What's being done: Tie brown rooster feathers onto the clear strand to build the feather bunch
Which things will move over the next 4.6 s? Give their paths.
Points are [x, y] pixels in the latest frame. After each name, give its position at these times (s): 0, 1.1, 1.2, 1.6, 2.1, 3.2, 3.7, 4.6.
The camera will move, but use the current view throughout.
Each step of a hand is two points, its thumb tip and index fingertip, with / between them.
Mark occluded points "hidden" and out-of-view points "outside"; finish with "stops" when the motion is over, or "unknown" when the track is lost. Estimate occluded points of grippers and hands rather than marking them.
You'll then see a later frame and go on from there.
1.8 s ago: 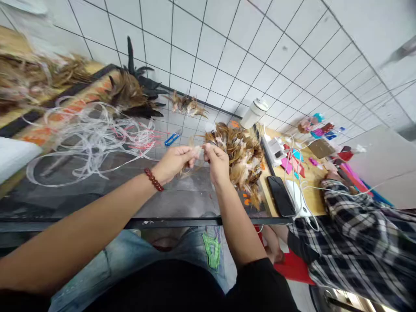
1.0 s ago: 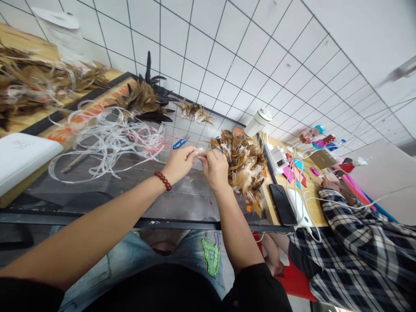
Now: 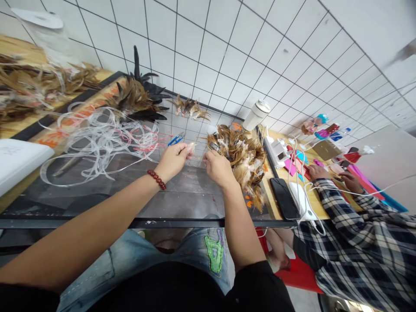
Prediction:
small bunch of brown feathers: [188, 150] [196, 153] [194, 160] [196, 176] [194, 204] [188, 154] [190, 153] [182, 155]
short clear strand: hidden hidden hidden [160, 161] [147, 158] [197, 153] [197, 150] [195, 150]
left hand: [194, 146]/[193, 155] [205, 152]/[199, 162] [205, 153]/[197, 165] [209, 171]/[201, 178] [200, 204]/[193, 209] [192, 152]/[190, 160] [194, 148]/[196, 155] [190, 146]/[189, 152]
right hand: [205, 160]/[202, 161] [204, 147]/[197, 145] [202, 148]/[196, 149] [197, 142]/[193, 145] [154, 162]/[157, 161] [201, 153]/[202, 157] stops

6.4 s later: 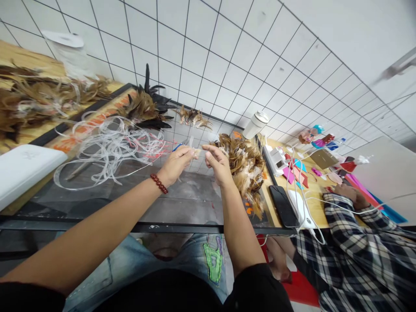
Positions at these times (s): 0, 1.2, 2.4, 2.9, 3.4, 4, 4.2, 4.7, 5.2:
small bunch of brown feathers: [191, 155] [194, 163] [192, 154] [185, 147] [200, 145] [206, 144] [195, 158] [191, 154] [195, 158]
short clear strand: [192, 145] [195, 160] [198, 154] [194, 156] [196, 155] [198, 153] [201, 157] [189, 157] [195, 157]
left hand: [197, 151]/[197, 159] [201, 167]/[200, 171] [198, 157]/[195, 157] [193, 159]/[192, 160] [193, 156]/[197, 157] [190, 151]/[192, 154] [187, 153]/[191, 156] [187, 151]/[189, 153] [195, 151]/[191, 158]
right hand: [203, 154]/[200, 146] [196, 158]/[197, 162] [198, 158]/[195, 159] [194, 158]/[194, 159] [197, 154]/[197, 156] [213, 150]/[211, 155] [215, 151]/[212, 154] [194, 160]/[195, 164] [197, 162]/[197, 165]

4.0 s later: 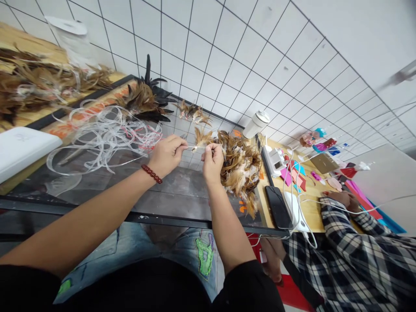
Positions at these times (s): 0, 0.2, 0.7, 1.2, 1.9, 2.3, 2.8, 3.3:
small bunch of brown feathers: [202, 139] [191, 153] [188, 149] [190, 153] [187, 148] [189, 144] [200, 140] [204, 144]
short clear strand: [194, 147] [197, 152] [185, 152] [190, 151] [185, 151] [187, 152] [192, 152] [194, 156]
left hand: [186, 145]/[188, 149] [183, 147]/[187, 150] [183, 146]/[185, 148] [190, 145]/[186, 151] [185, 139]/[180, 144] [188, 142]/[182, 145] [189, 148]/[191, 150] [195, 155]/[194, 156]
right hand: [209, 146]/[207, 150] [211, 147]/[209, 150] [190, 155]/[190, 159] [193, 157]/[193, 160] [188, 155]/[188, 158] [193, 153]/[192, 157] [194, 152]/[192, 156] [198, 147]/[197, 153]

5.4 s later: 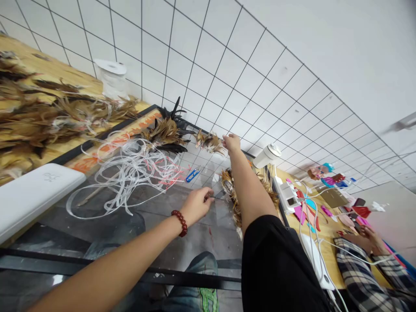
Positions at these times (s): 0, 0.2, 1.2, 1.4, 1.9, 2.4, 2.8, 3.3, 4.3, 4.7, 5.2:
small bunch of brown feathers: hidden hidden hidden [256, 214] [214, 187] [212, 189] [213, 194] [199, 189] [209, 199] [207, 201] [209, 206]
left hand: [213, 199]/[215, 197] [214, 200]/[215, 196] [216, 201]/[213, 195] [216, 201]/[213, 195] [208, 184]/[209, 183] [207, 189]/[204, 197] [214, 193]/[210, 198] [195, 169]/[196, 174] [218, 188]/[215, 190] [219, 191]/[217, 191] [221, 196]/[215, 203]
right hand: [223, 135]/[225, 134] [232, 131]/[232, 130] [266, 209]/[265, 216] [256, 213]/[257, 220] [219, 192]/[219, 192] [211, 197]/[217, 190] [218, 194]/[215, 186] [223, 192]/[220, 189] [215, 192]/[214, 195] [210, 196]/[209, 200] [220, 193]/[214, 193]

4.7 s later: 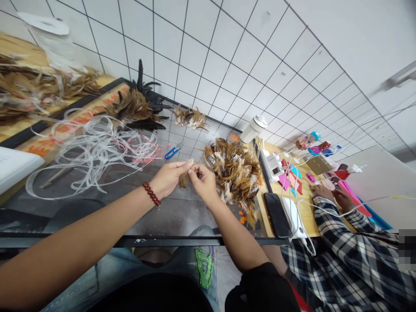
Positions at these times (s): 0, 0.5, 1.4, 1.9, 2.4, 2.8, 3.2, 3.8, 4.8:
small bunch of brown feathers: [185, 175] [186, 179] [183, 174] [185, 173] [182, 174] [184, 178] [171, 166] [175, 168] [189, 168]
left hand: [195, 163]/[195, 165] [197, 168]/[193, 176] [193, 162]/[192, 166] [192, 162]/[192, 167] [192, 160]/[191, 166] [198, 170]/[194, 178] [181, 149]/[180, 155] [185, 153]/[183, 158] [194, 160]/[194, 160]
right hand: [189, 170]/[188, 175] [197, 166]/[193, 167] [201, 168]/[199, 171] [199, 166]/[198, 164] [201, 168]/[198, 170] [200, 170]/[194, 167] [200, 172]/[195, 166] [203, 166]/[201, 168] [197, 167]/[193, 167]

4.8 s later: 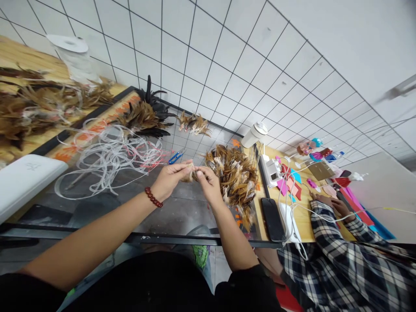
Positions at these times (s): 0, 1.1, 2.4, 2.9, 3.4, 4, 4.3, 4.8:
left hand: [194, 168]/[195, 167] [184, 159]/[184, 160] [197, 173]/[196, 177] [196, 171]/[195, 175] [197, 173]/[196, 177] [194, 167]/[192, 171] [197, 173]/[197, 176] [195, 172]/[193, 174]
right hand: [198, 173]/[194, 172] [190, 177]/[189, 181] [204, 170]/[203, 166] [203, 171]/[201, 174] [198, 175]/[194, 177] [206, 171]/[204, 175] [204, 172]/[202, 176] [201, 173]/[201, 175]

